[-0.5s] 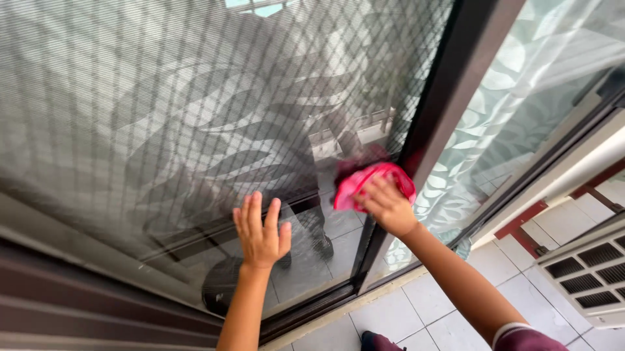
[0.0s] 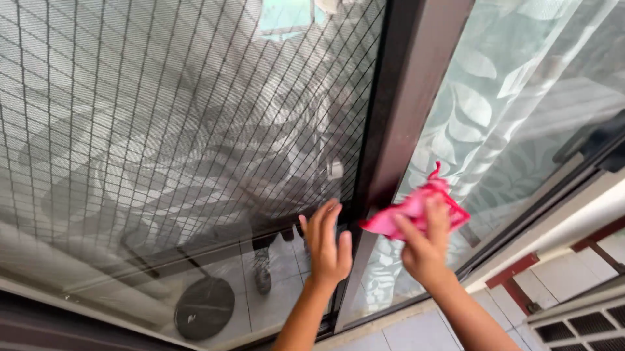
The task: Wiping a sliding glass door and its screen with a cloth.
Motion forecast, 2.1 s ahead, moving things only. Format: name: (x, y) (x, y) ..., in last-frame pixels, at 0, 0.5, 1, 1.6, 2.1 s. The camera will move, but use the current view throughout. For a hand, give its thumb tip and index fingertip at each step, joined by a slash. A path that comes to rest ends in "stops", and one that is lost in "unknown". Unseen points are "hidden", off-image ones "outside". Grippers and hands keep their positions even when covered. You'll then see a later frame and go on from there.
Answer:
pink cloth: (418, 212) (453, 144) (422, 217) (424, 220) (442, 178)
left hand: (347, 234)/(339, 209) (398, 211)/(382, 186) (389, 209)/(378, 187) (389, 215)/(377, 194) (386, 217)/(376, 196)
right hand: (407, 234)/(396, 217) (417, 172)/(421, 140) (395, 230)/(395, 215) (403, 219)/(406, 202) (416, 187)/(426, 160)

